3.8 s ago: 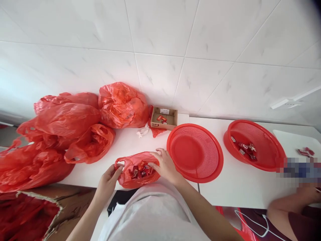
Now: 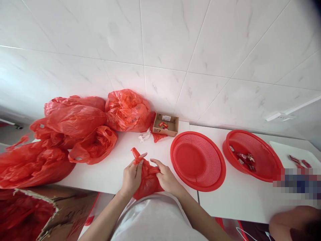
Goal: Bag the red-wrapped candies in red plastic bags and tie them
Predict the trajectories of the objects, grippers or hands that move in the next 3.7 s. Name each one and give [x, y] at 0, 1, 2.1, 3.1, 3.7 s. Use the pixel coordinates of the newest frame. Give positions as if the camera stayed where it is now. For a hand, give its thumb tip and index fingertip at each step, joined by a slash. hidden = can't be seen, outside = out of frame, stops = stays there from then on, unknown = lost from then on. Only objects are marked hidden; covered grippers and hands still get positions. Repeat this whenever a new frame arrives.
small red plastic bag: [147, 179] [141, 178] [150, 169] [149, 166] [140, 170]
left hand: [141, 162]/[147, 157] [136, 150]/[142, 149] [140, 155]/[146, 163] [148, 166]/[146, 167] [142, 157]/[142, 152]
right hand: [158, 175]/[149, 160] [139, 172]/[133, 169] [159, 143]/[159, 152] [152, 161]/[148, 157] [148, 161]/[145, 161]

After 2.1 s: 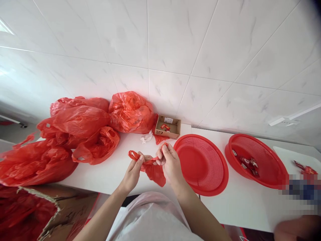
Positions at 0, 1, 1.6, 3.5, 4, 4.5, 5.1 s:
small red plastic bag: [153, 170] [152, 167] [144, 172] hidden hidden hidden hidden
red plastic colander basket: [200, 165] [200, 165] [200, 165] [200, 165] [200, 165] [200, 165] [206, 156]
left hand: [144, 156]/[149, 165] [152, 167]/[150, 168] [146, 158]/[146, 153] unknown
right hand: [163, 145]/[163, 154] [155, 162]/[151, 158] [152, 162]/[149, 162] [154, 178]/[155, 183] unknown

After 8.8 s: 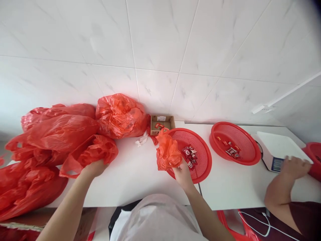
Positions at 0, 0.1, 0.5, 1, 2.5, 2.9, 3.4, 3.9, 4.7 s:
small red plastic bag: [168, 151] [165, 154] [144, 173] [147, 183] [151, 180] [156, 182] [153, 185] [138, 178] [139, 184]
handful of red-wrapped candies: hidden hidden hidden hidden [187, 153] [185, 154] [151, 181] stops
right hand: [169, 160]/[168, 155] [169, 164]/[166, 154] [162, 175]/[160, 167] [164, 172]/[160, 162] [181, 160]/[181, 153] [187, 162]/[185, 156] [152, 180]/[147, 175] [155, 183]/[151, 178] [186, 172]/[186, 162]

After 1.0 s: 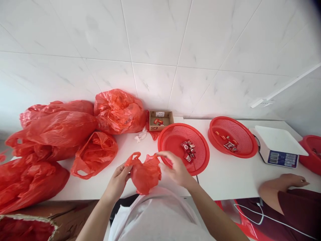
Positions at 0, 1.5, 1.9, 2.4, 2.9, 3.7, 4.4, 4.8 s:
small red plastic bag: [145, 174] [150, 173] [155, 175] [152, 178] [138, 171] [139, 177] [150, 170] [150, 169]
handful of red-wrapped candies: hidden [186, 147] [184, 149] [150, 174] stops
handful of red-wrapped candies: hidden hidden hidden [186, 151] [186, 151] [186, 151] [186, 147] [159, 158]
left hand: [132, 163]/[137, 167] [127, 175]/[132, 167] [134, 176]/[136, 175] [141, 167]/[144, 162] [127, 164]/[129, 157] [122, 186]/[115, 177] [140, 163]/[135, 157] [135, 162]/[132, 156]
right hand: [162, 164]/[158, 155] [180, 154]/[180, 147] [185, 157]/[184, 150] [152, 173]/[147, 168] [154, 176]/[150, 171] [185, 166]/[185, 157] [181, 151]/[184, 145] [155, 164]/[151, 159]

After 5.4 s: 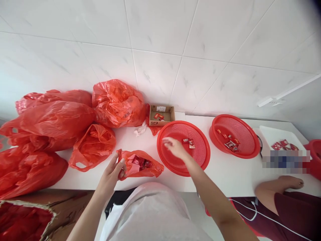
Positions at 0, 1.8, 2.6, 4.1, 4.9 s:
small red plastic bag: [140, 165] [128, 173] [118, 172] [133, 181] [131, 164]
left hand: [125, 159]/[122, 151] [95, 174]/[91, 183] [96, 177]/[97, 178] [135, 182]/[140, 182] [123, 180]/[131, 169]
right hand: [166, 145]/[163, 140] [164, 152]/[158, 155] [147, 155]/[145, 156] [140, 169]/[131, 163] [157, 138]/[157, 144]

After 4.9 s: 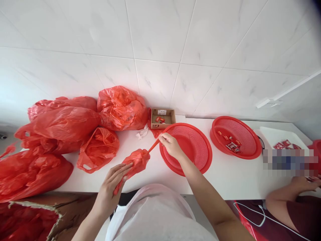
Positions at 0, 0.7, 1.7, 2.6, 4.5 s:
small red plastic bag: [135, 163] [144, 172] [139, 167] [142, 164] hidden
left hand: [128, 177]/[135, 168] [145, 163]/[147, 164] [141, 166]/[139, 163] [127, 155]/[128, 153] [68, 177]/[71, 175]
right hand: [160, 138]/[160, 144] [142, 152]/[145, 156] [145, 160]/[140, 157] [147, 161]/[148, 164] [137, 181]/[137, 181]

